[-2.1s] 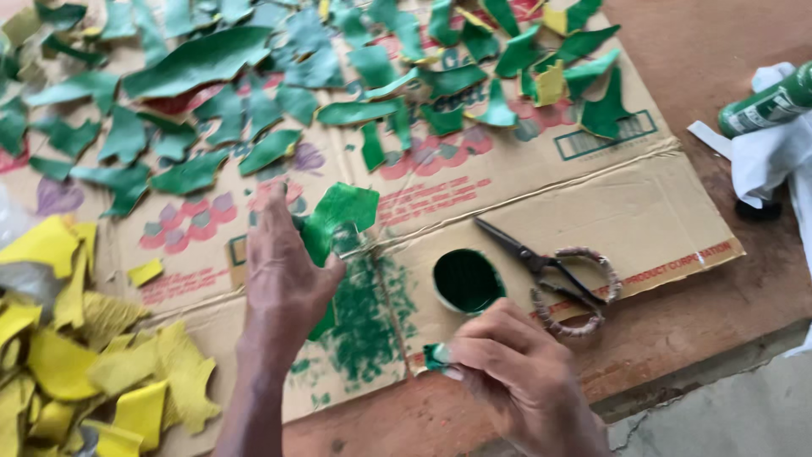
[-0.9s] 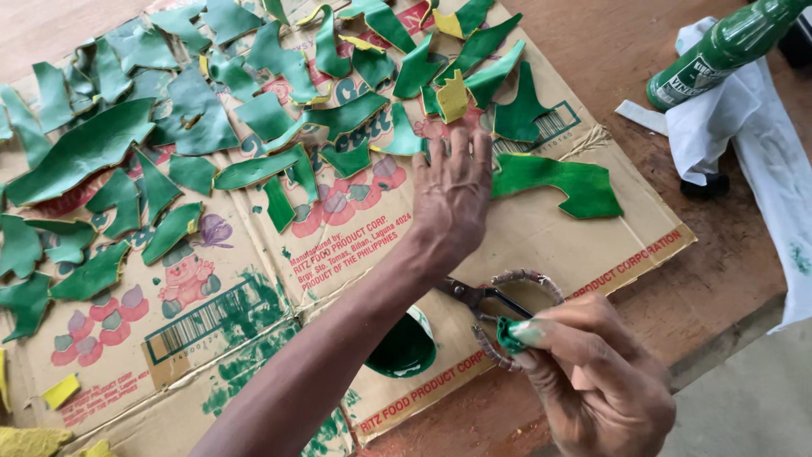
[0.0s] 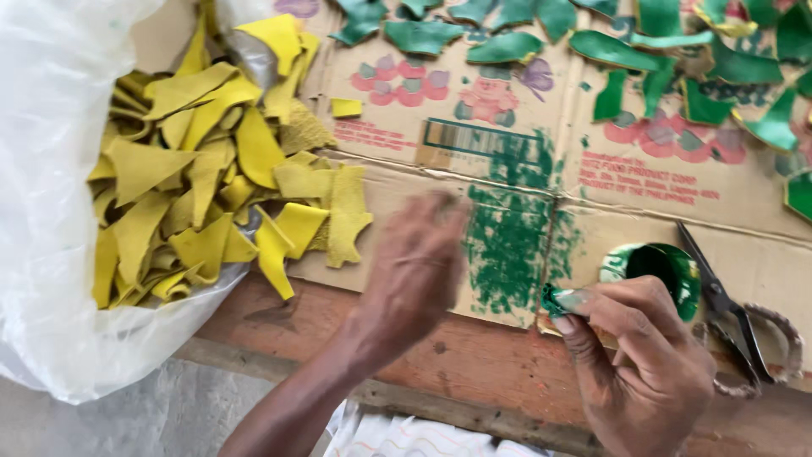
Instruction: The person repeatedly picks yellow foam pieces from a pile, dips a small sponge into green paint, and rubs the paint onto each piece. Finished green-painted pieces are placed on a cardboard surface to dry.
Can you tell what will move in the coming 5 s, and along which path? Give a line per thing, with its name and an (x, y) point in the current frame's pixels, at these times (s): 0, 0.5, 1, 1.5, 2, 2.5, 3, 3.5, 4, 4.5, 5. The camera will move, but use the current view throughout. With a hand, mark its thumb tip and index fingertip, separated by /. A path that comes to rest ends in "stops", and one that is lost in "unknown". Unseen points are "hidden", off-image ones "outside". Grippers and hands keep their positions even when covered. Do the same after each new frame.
long notched foam strip: (346, 216) (384, 200) (496, 267) (502, 272) (486, 249) (486, 249) (486, 249) (486, 249) (484, 241) (474, 245) (480, 235)
small paint-soaked sponge: (554, 301) (562, 274) (677, 287) (643, 274) (654, 275) (676, 281) (539, 249) (528, 216) (524, 216) (487, 202) (467, 270)
left hand: (445, 242)/(462, 204) (356, 222)/(365, 193) (444, 238)/(453, 211) (455, 238)/(484, 221) (612, 328)/(626, 189) (587, 291)/(616, 236) (467, 217)/(468, 196) (510, 248)/(481, 175) (471, 296)/(480, 241) (445, 294)/(449, 274) (436, 291)/(441, 274)
right hand: (560, 310)/(575, 296) (558, 277)/(575, 269) (674, 296)/(694, 288) (647, 279)/(649, 263) (661, 283)/(662, 270) (684, 294)/(700, 272) (544, 263)/(549, 250) (526, 227)/(532, 209) (520, 223)/(524, 206) (493, 207)/(492, 194) (476, 276)/(470, 263)

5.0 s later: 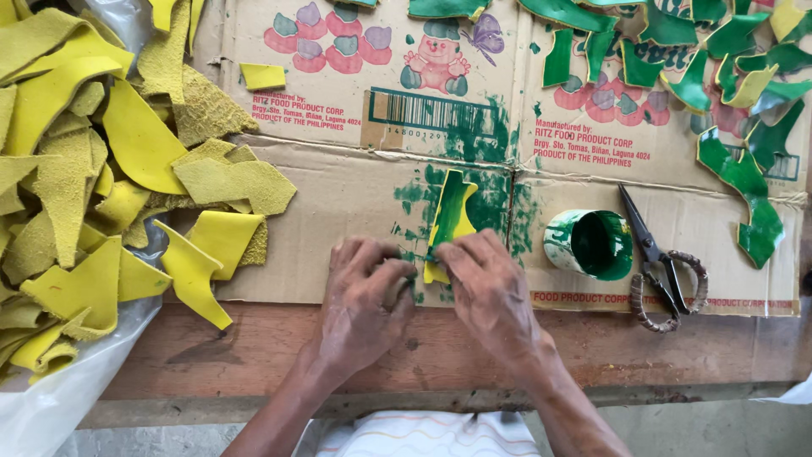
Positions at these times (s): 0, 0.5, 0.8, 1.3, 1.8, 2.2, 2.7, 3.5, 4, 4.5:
long notched foam strip: (449, 220) (449, 237) (449, 233) (452, 231) (450, 228) (453, 223) (454, 233) (458, 234) (455, 241) (460, 246)
small paint-soaked sponge: (434, 256) (487, 211) (468, 202) (460, 286) (495, 234) (460, 257) (454, 177) (472, 196) (445, 241) (473, 292)
left hand: (407, 287)/(412, 269) (423, 295)/(420, 252) (424, 295)/(424, 279) (426, 294)/(422, 286) (428, 294)/(421, 292) (429, 291)/(420, 289) (431, 295)/(426, 289) (401, 275)/(397, 242) (396, 274)/(394, 240) (399, 235)/(409, 209)
right hand: (443, 261)/(437, 249) (489, 218)/(488, 204) (470, 199)/(466, 189) (466, 286)/(460, 277) (493, 243)/(490, 235) (464, 259)/(458, 255) (462, 179)/(461, 167) (479, 198)/(471, 193) (443, 239)/(442, 234) (476, 301)/(468, 294)

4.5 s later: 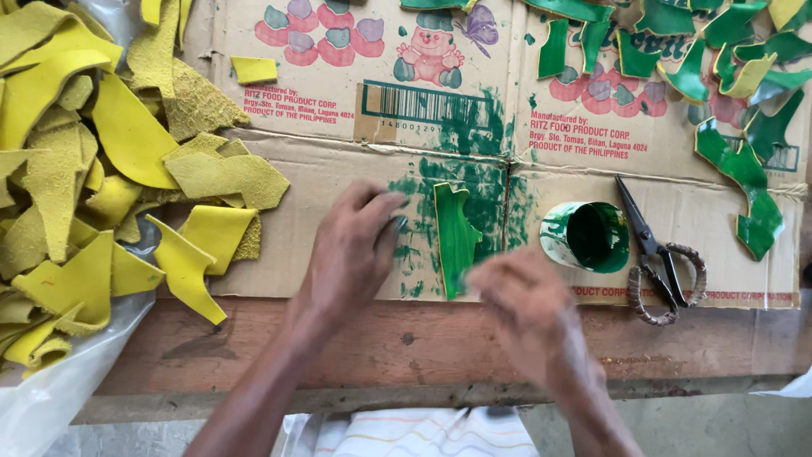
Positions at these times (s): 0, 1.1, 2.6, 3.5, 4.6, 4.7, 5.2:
long notched foam strip: (454, 239) (468, 267) (472, 224) (476, 219) (458, 216) stops
small paint-soaked sponge: (467, 284) (470, 203) (467, 209) (462, 291) (480, 223) (464, 179) (478, 240)
left hand: (394, 228)/(403, 202) (431, 283)/(428, 237) (451, 285)/(448, 258) (449, 178)/(482, 163) (416, 169)/(455, 157) (415, 170)/(452, 157) (422, 163)/(452, 159)
right hand: (469, 292)/(462, 286) (472, 213)/(467, 200) (476, 208)/(467, 204) (477, 300)/(464, 286) (487, 228)/(477, 224) (474, 188)/(465, 178) (486, 243)/(475, 237)

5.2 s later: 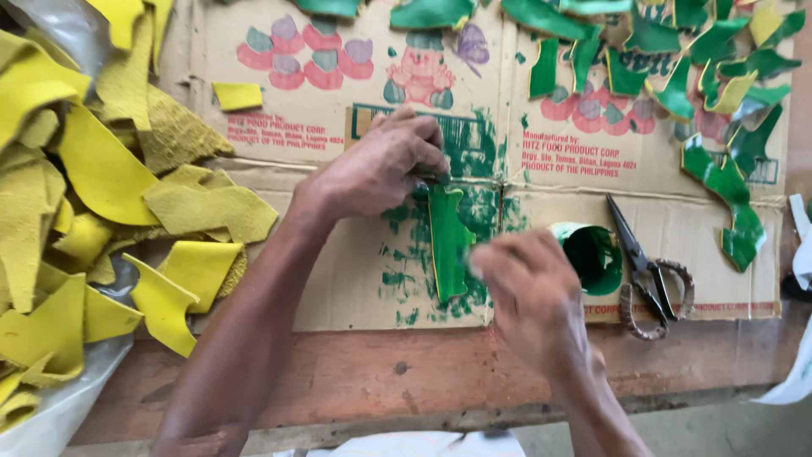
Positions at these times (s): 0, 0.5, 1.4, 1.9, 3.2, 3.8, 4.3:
long notched foam strip: (449, 241) (439, 243) (442, 234) (451, 216) (673, 160) stops
short angular foam piece: (213, 209) (213, 209) (213, 209) (213, 209) (213, 209) (213, 209) (209, 192)
small paint-soaked sponge: (471, 263) (433, 227) (447, 350) (502, 348) (698, 334) (614, 342) (497, 320)
left hand: (412, 182)/(442, 178) (400, 183)/(437, 177) (416, 163)/(457, 145) (437, 258)/(429, 174) (640, 139)/(734, 80) (541, 222)/(587, 175) (278, 223)/(248, 175)
right hand: (480, 265)/(468, 260) (442, 224)/(433, 222) (468, 364)/(458, 347) (508, 361)/(514, 352) (684, 339)/(722, 326) (612, 342)/(641, 336) (496, 328)/(507, 312)

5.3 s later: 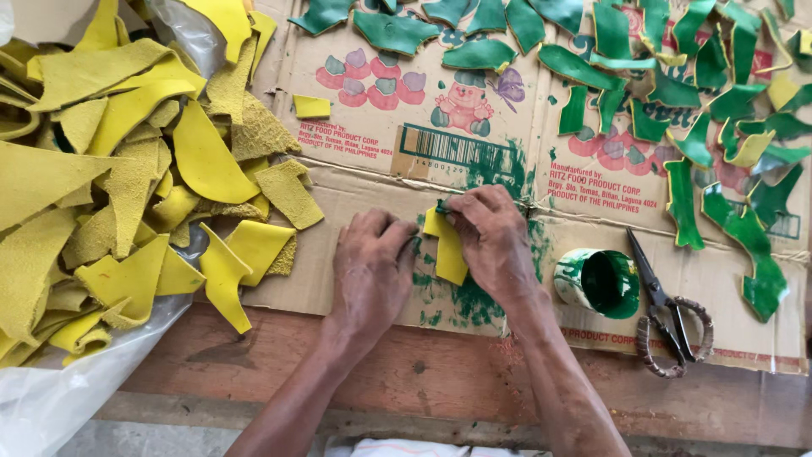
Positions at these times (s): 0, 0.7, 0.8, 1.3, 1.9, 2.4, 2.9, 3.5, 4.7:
short angular foam piece: (447, 245) (427, 234) (427, 219) (424, 237) (418, 228) (418, 228) (418, 232) (426, 219) (427, 226)
small paint-soaked sponge: (443, 207) (436, 234) (439, 215) (449, 230) (421, 220) (421, 220) (429, 212) (437, 255) (434, 245)
left hand: (411, 241)/(414, 225) (410, 235)/(405, 221) (412, 238)/(406, 226) (402, 241)/(403, 225) (409, 273)/(409, 266) (409, 275)/(407, 266) (411, 276)/(407, 272) (402, 259)/(402, 234) (415, 219)/(415, 194)
right hand: (451, 215)/(444, 201) (444, 237)/(437, 226) (445, 216)/(444, 209) (455, 234)/(452, 225) (426, 217)/(419, 208) (424, 222)/(419, 211) (434, 214)/(429, 210) (450, 262)/(440, 248) (441, 242)/(436, 241)

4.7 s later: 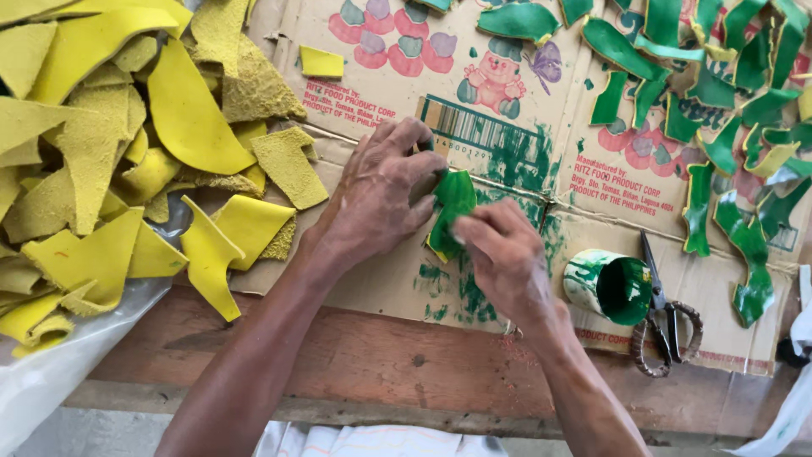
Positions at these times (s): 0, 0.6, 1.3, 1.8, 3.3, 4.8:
short angular foam piece: (450, 213) (452, 209) (463, 218) (461, 222) (451, 227) (463, 226)
small paint-soaked sponge: (454, 234) (448, 253) (464, 186) (506, 254) (451, 186) (443, 328)
left hand: (436, 203)/(440, 174) (436, 203)/(441, 170) (439, 224)/(435, 188) (431, 229)/(439, 189) (437, 284)/(430, 255) (432, 223)/(443, 142)
right hand: (461, 231)/(457, 230) (467, 255)/(450, 251) (483, 188)/(472, 176) (506, 259)/(505, 255) (461, 196)/(459, 179) (467, 329)/(454, 320)

